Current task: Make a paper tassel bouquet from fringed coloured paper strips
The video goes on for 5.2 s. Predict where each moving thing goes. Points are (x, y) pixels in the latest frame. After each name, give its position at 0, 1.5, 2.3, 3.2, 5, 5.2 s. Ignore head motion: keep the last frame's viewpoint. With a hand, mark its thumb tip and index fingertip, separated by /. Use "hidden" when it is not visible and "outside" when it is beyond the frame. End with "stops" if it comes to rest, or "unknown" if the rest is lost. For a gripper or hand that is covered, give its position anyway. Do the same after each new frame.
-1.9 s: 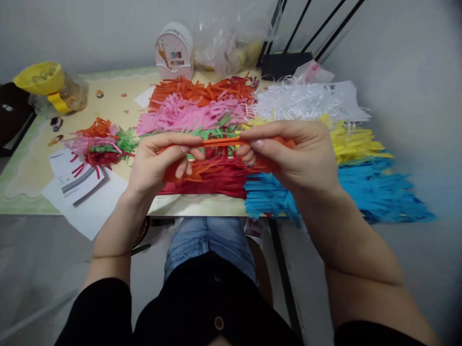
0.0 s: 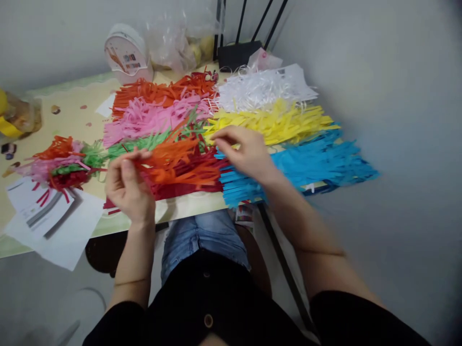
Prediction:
orange fringed paper strip: (170, 160) (173, 183) (169, 191) (166, 194) hidden (81, 140)
left hand: (130, 158)/(139, 158) (169, 167)/(172, 168) (164, 175)/(163, 175) (164, 176)/(163, 179) unknown
right hand: (214, 143)/(207, 141) (173, 170)/(174, 168) (152, 178)/(168, 169) (147, 179)/(164, 171) (232, 176)/(227, 174) (303, 156)/(298, 155)

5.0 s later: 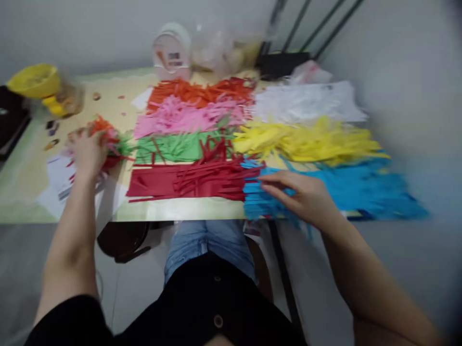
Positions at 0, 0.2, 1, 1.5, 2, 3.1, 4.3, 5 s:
blue fringed paper strip: hidden hidden (320, 181) (338, 178) (344, 178) (346, 177) hidden (210, 106)
right hand: (269, 186)/(262, 183) (355, 179)/(346, 176) (351, 191)/(342, 176) (344, 204)/(336, 192) (356, 197)/(347, 192) (356, 199)/(338, 191) (353, 177)/(337, 173) (235, 105)/(226, 95)

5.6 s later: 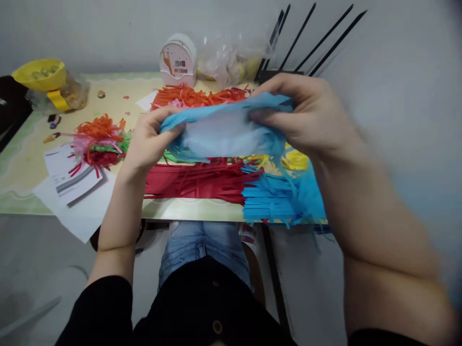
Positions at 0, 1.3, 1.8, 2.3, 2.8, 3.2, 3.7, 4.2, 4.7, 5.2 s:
blue fringed paper strip: (220, 129) (220, 155) (221, 146) (223, 150) (221, 151) (222, 150) (218, 153) (218, 152) (215, 165) (214, 166)
left hand: (189, 124)/(185, 126) (209, 162)/(186, 163) (194, 145)/(195, 148) (212, 152)/(187, 163) (208, 152)/(198, 150) (202, 151)/(199, 158) (205, 157)/(199, 151) (203, 154)/(201, 153) (204, 171)/(207, 172) (209, 166)/(207, 164)
right hand: (244, 117)/(246, 112) (227, 165)/(238, 163) (241, 149)/(239, 144) (237, 155)/(237, 145) (238, 152)/(240, 150) (241, 147)/(239, 151) (237, 154)/(231, 150) (236, 155)/(232, 153) (236, 166)/(223, 174) (214, 167)/(212, 171)

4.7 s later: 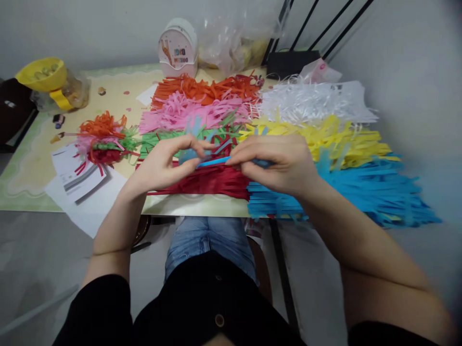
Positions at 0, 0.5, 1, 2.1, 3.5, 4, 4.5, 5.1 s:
blue fringed paper strip: (214, 161) (215, 162) (189, 160) (205, 165) (213, 180) (217, 165) (213, 167) (207, 174)
left hand: (203, 168)/(206, 168) (210, 162)/(208, 160) (179, 149)/(181, 145) (185, 137)/(187, 149) (212, 163)/(208, 164) (224, 149)/(218, 152) (219, 154)/(219, 160) (219, 151)/(210, 159)
right hand: (237, 162)/(224, 171) (213, 164)/(212, 167) (178, 149)/(180, 156) (273, 147)/(272, 143) (299, 138)/(302, 138) (227, 148)/(225, 148) (219, 151)/(220, 154) (219, 151)/(219, 151)

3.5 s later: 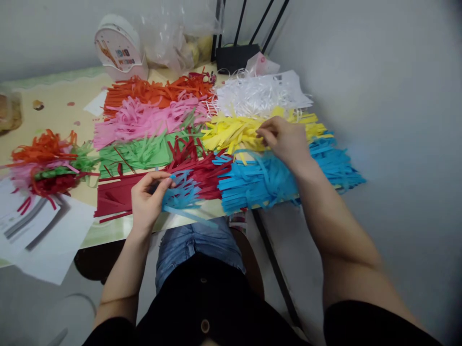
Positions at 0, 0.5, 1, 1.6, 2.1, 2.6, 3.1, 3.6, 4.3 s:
blue fringed paper strip: (179, 194) (171, 185) (168, 188) (164, 196) (166, 201) (165, 201) (161, 198) (166, 199) (165, 204)
left hand: (174, 177)/(171, 177) (176, 168)/(174, 168) (173, 172)/(176, 176) (170, 171)/(168, 177) (172, 179)/(168, 182) (167, 179)/(164, 183) (173, 182)/(170, 183) (171, 179)/(167, 183) (160, 175)/(164, 184)
right hand: (253, 134)/(256, 134) (177, 167)/(180, 163) (169, 173)/(175, 170) (173, 169)/(175, 166) (169, 177)/(165, 180) (166, 179)/(160, 177) (158, 183)/(176, 173) (162, 182)/(166, 177) (151, 178)/(157, 177)

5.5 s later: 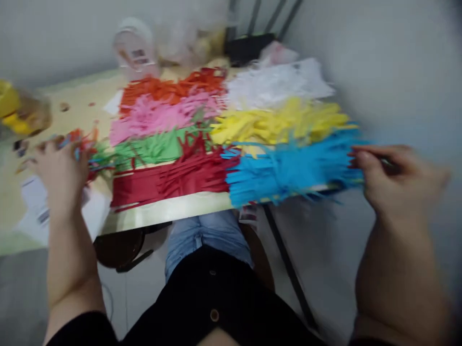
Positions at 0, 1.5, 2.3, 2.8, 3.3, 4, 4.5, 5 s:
blue fringed paper strip: hidden (324, 159) (325, 150) (323, 86) (168, 103) (162, 131) (178, 138) (186, 147)
right hand: (341, 158)/(335, 158) (327, 178)/(321, 181) (306, 171)/(302, 161) (286, 176)/(281, 167) (301, 180)/(293, 175) (175, 120)/(180, 119) (213, 119)/(206, 129) (216, 143)/(208, 156)

